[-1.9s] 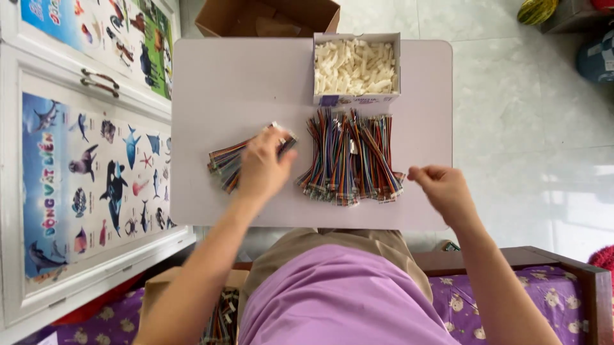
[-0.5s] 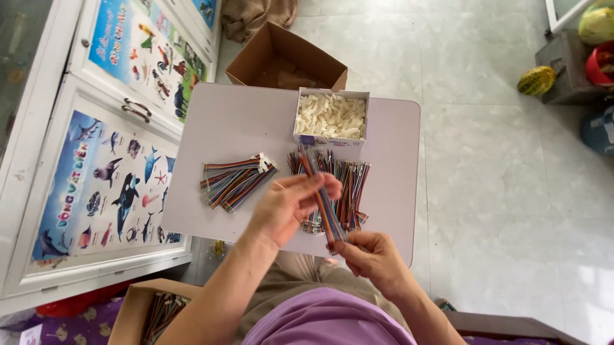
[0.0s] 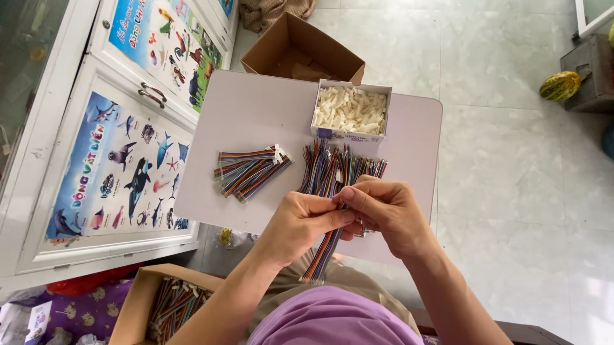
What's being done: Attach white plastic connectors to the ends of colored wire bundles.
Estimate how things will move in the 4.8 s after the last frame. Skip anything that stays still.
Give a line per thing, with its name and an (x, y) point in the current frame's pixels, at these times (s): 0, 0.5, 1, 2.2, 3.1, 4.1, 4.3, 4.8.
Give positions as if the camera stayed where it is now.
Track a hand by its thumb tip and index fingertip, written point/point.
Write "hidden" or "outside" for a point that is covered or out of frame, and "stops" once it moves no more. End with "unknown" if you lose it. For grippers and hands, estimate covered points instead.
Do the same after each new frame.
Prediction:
multicolored wire bundle: (329, 240) (330, 235) (331, 228) (328, 223) (308, 234) (295, 227) stops
white plastic connector: hidden hidden hidden hidden (329, 206) (342, 208) (341, 207) (338, 201)
left hand: (348, 213)/(357, 215) (349, 205)/(357, 212) (352, 198)/(359, 208) (347, 194)/(356, 199) (332, 214)/(339, 218) (329, 212)/(330, 223) (329, 211)/(329, 222) (327, 208)/(327, 217)
right hand: (350, 189)/(338, 203) (352, 192)/(343, 198) (354, 178)/(344, 183) (360, 177)/(348, 186) (345, 204)/(333, 203) (356, 206)/(345, 200) (355, 204)/(344, 197) (350, 198)/(341, 193)

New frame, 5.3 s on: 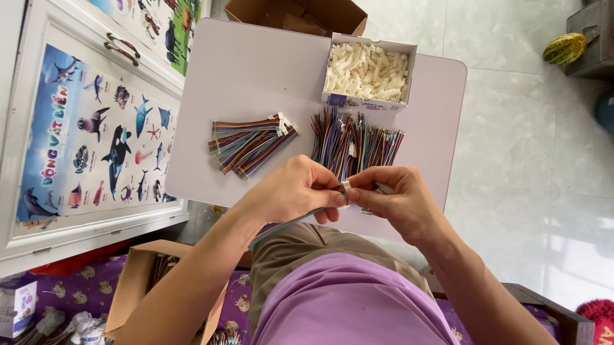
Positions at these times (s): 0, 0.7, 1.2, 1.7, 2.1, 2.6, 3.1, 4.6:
multicolored wire bundle: (297, 217) (307, 194) (272, 136) stops
multicolored wire bundle: hidden hidden hidden (378, 158) (367, 144) (341, 192) (345, 221) (326, 218)
white plastic connector: (346, 190) (347, 175) (302, 116) stops
left hand: (341, 200)/(339, 207) (340, 181)/(338, 193) (348, 179)/(341, 177) (356, 185)/(360, 186) (360, 189)/(373, 185) (356, 157)/(365, 155) (372, 192)/(379, 195) (356, 201)/(363, 202)
right hand: (349, 192)/(345, 189) (354, 178)/(348, 175) (357, 196)/(367, 196) (365, 198)/(366, 204) (365, 197)/(357, 201) (369, 209)/(355, 215) (385, 159)/(366, 173) (373, 201)/(361, 196)

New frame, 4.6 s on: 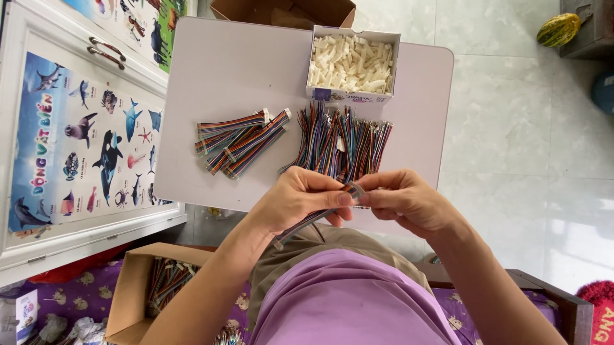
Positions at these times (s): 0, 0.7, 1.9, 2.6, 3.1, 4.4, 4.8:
multicolored wire bundle: (317, 215) (297, 210) (292, 207) (292, 210) (289, 213) (286, 210) (285, 209)
white plastic connector: (359, 192) (351, 194) (347, 185) (348, 188) (344, 185) stops
left hand: (345, 196)/(353, 197) (340, 202)/(338, 209) (342, 196)/(343, 200) stops

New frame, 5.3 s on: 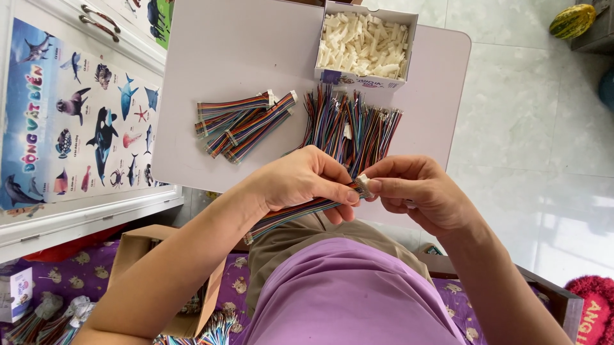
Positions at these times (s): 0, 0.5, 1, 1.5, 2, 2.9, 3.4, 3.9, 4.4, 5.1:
multicolored wire bundle: (301, 208) (301, 207) (302, 203) (308, 192) (241, 118) (237, 114) stops
multicolored wire bundle: hidden hidden hidden hidden hidden (367, 125) (355, 130) (344, 163) (347, 212) (341, 205)
white plastic connector: (364, 183) (359, 178) (355, 179) (349, 178) (275, 97) stops
handful of white plastic connectors: (411, 203) (399, 185) (392, 185) hidden hidden hidden hidden hidden (412, 196) (401, 200)
left hand: (356, 196)/(356, 201) (352, 191)/(349, 194) (346, 189)/(345, 200) (344, 185)/(336, 197) (286, 114)/(277, 88) (367, 177)/(379, 170) (365, 173)/(369, 174) (348, 129)/(360, 132) (372, 177)/(380, 179) (366, 177)/(373, 176)
right hand: (375, 184)/(366, 179) (364, 183)/(362, 176) (360, 183)/(357, 179) (356, 180)/(351, 179) (356, 178)/(375, 177) (362, 188)/(357, 197) (354, 192)/(348, 203) (350, 227)/(335, 221) (394, 151)/(369, 164) (391, 147)/(361, 163)

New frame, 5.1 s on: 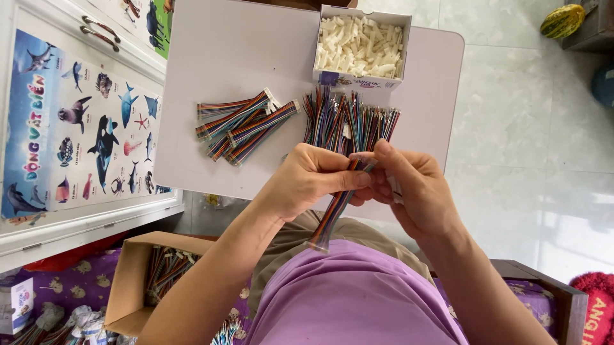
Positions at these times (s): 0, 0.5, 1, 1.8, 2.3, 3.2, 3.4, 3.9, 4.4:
multicolored wire bundle: (339, 203) (330, 214) (313, 196) (321, 209) (306, 207) (300, 205) (302, 205) (295, 207) (301, 199)
white plastic connector: hidden hidden (364, 169) (350, 177) (361, 191) (357, 186) (359, 185) (349, 185) (351, 184)
handful of white plastic connectors: (397, 196) (382, 190) (371, 185) (380, 198) (387, 201) hidden hidden (386, 185) (384, 184)
left hand: (362, 174)/(369, 174) (362, 182)/(370, 181) (333, 160)/(344, 164) (353, 190)/(361, 194) (346, 195)/(346, 205) (346, 194)/(345, 200) (347, 194)/(348, 199) (341, 195)/(339, 199) (339, 188)/(342, 198)
right hand: (386, 145)/(358, 161) (362, 156)/(348, 163) (368, 175)/(356, 149) (367, 179)/(358, 168) (372, 187)/(362, 179) (368, 185)/(358, 177) (370, 182)/(360, 175) (353, 188)/(350, 183) (356, 185)/(351, 181)

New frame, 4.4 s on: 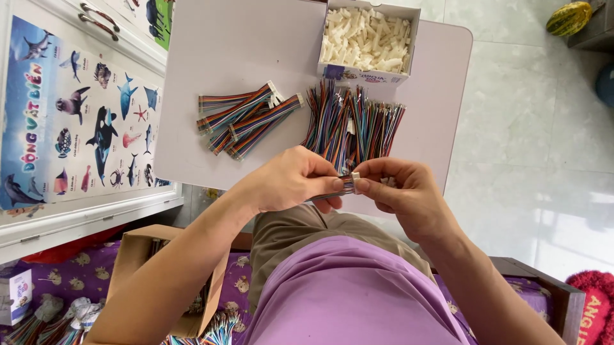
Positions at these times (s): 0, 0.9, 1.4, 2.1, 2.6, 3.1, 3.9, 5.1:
multicolored wire bundle: (305, 196) (303, 196) (300, 199) (305, 193) (277, 151) (238, 116) stops
multicolored wire bundle: hidden hidden hidden hidden hidden hidden (375, 129) (344, 206)
white plastic connector: (356, 181) (350, 183) (345, 185) (348, 183) (314, 131) (262, 92) stops
left hand: (343, 185)/(345, 195) (346, 188)/(342, 200) (340, 186)/(340, 197) (338, 198)/(331, 210) (309, 142)/(308, 151) (339, 156)/(337, 149) (365, 162)/(369, 165) (369, 175)/(379, 177)
right hand: (360, 182)/(355, 177) (352, 184)/(350, 181) (349, 186)/(345, 182) (355, 184)/(349, 179) (373, 155)/(369, 157) (368, 176)/(381, 181) (371, 178)/(362, 191) (390, 142)/(365, 157)

